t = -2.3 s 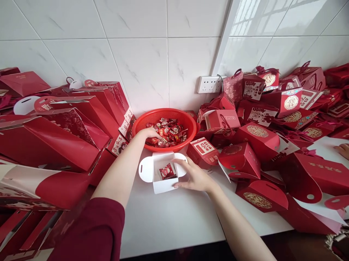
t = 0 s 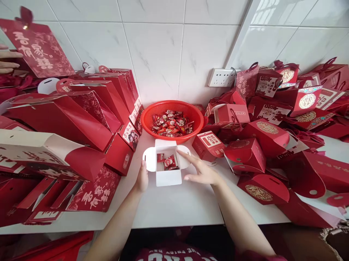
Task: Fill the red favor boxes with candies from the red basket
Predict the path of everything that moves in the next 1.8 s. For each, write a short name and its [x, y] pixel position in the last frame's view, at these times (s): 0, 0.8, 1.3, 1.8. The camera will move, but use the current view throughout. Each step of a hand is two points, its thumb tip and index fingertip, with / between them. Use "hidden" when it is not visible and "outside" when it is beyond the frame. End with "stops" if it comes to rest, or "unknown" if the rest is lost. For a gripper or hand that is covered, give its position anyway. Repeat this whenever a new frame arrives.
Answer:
left hand: [142, 157]/[151, 151] [172, 189]/[150, 151] [176, 188]/[158, 158] [175, 179]/[163, 153]
right hand: [184, 177]/[178, 151] [181, 161]/[185, 142] [178, 168]/[179, 148] [178, 163]/[178, 146]

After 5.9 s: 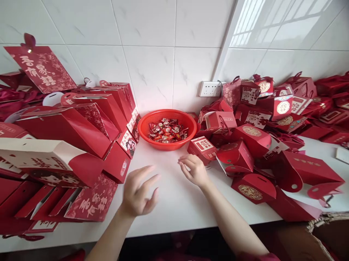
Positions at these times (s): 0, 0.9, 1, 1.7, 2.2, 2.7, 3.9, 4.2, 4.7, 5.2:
red favor box with cord handles and white label: [202, 150] [187, 163] [185, 165] [173, 167] [168, 167] [173, 170] [171, 167] [172, 169] [170, 165] [175, 162]
left hand: [153, 185]/[151, 172] [182, 176]/[171, 147] [175, 173]/[166, 146] [164, 161]/[164, 163] [153, 162]/[155, 159] [164, 162]/[171, 154] [161, 163]/[167, 153] [162, 164]/[168, 154] [160, 162]/[165, 152] [163, 165]/[166, 154]
right hand: [182, 164]/[178, 164] [202, 149]/[201, 144] [199, 150]/[198, 147] [186, 156]/[189, 158] [184, 164]/[181, 164] [183, 168]/[179, 152] [185, 165]/[177, 151] [192, 158]/[185, 150] [182, 169]/[178, 169] [183, 165]/[174, 149]

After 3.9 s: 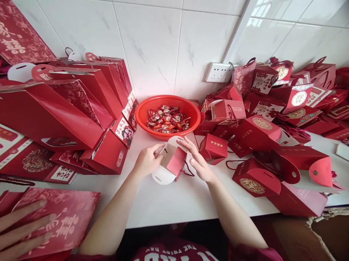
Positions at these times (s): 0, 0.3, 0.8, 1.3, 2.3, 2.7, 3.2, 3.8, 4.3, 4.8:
red favor box with cord handles and white label: [172, 159] [172, 162] [170, 157] [176, 155] [179, 162] [173, 161] [177, 159] [177, 161] [178, 159] [179, 157]
square red and white candy packet: hidden hidden hidden hidden hidden hidden [176, 110] [176, 162] stops
left hand: [160, 155]/[167, 144] [161, 156]/[168, 145] [159, 154]/[164, 143] [162, 157]/[166, 145] [171, 167]/[175, 148] [159, 164]/[170, 150] [160, 155]/[166, 151] [162, 152]/[167, 150] [158, 112]/[161, 109] [159, 130]/[157, 126]
right hand: [189, 159]/[179, 143] [196, 152]/[188, 142] [184, 162]/[179, 162] [184, 159]/[176, 141] [185, 109]/[181, 108] [179, 124]/[179, 121] [176, 115]/[178, 115] [194, 146]/[188, 147] [192, 151]/[188, 154] [192, 151]/[188, 153]

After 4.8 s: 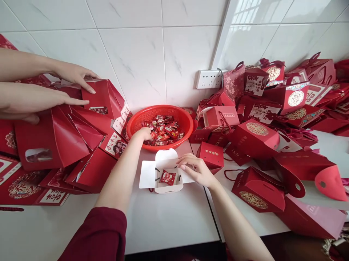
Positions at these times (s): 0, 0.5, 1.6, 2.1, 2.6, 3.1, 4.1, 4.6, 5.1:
red favor box with cord handles and white label: [168, 174] [168, 174] [168, 182] [172, 174] stops
orange-red wrapped candy: hidden [160, 127] [176, 178] stops
left hand: [153, 142]/[151, 139] [166, 132]/[166, 129] [157, 172]/[163, 164] [158, 168]/[163, 163] [159, 170]/[163, 169] stops
right hand: [181, 167]/[178, 169] [181, 168]/[178, 170] [185, 170]/[181, 174] [188, 144]/[181, 140] [163, 146]/[155, 145] [166, 130]/[163, 123] [160, 150]/[160, 148] [161, 143]/[158, 143] unknown

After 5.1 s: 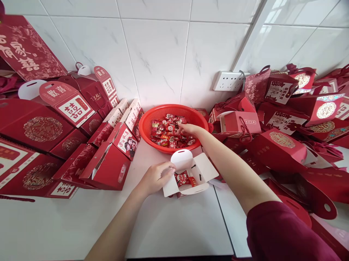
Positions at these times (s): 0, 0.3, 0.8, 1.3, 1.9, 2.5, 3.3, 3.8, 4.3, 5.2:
red favor box with cord handles and white label: [188, 177] [188, 176] [188, 176] [189, 177] [190, 188] [186, 186] [189, 191] [188, 190] [186, 177] [187, 174]
red and white candy packet: hidden hidden hidden [184, 143] [189, 178] [192, 180] [198, 184] [194, 195] [194, 195] hidden
left hand: [173, 170]/[176, 171] [173, 170]/[176, 171] [173, 169]/[176, 171] [175, 170]/[177, 171] [174, 178]/[177, 178] [174, 179]/[179, 174] [175, 177]/[183, 174] [176, 178]/[183, 173] [172, 168]/[176, 165] [161, 171]/[167, 157]

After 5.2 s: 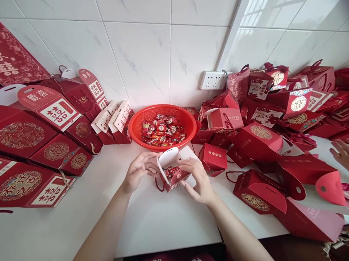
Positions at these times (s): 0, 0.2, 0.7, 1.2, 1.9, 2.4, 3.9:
red favor box with cord handles and white label: [174, 171] [174, 171] [172, 171] [167, 168] [170, 170] [170, 170] [168, 176]
left hand: [149, 170]/[155, 156] [157, 172]/[164, 162] [165, 173]/[168, 178] [164, 169]/[156, 154] [162, 169]/[168, 161] [161, 168]/[166, 161] [131, 172]/[129, 170]
right hand: [182, 182]/[180, 171] [187, 189]/[182, 180] [196, 171]/[195, 158] [176, 194]/[176, 164] [179, 175]/[178, 170] [180, 173]/[175, 168] [181, 168]/[180, 173]

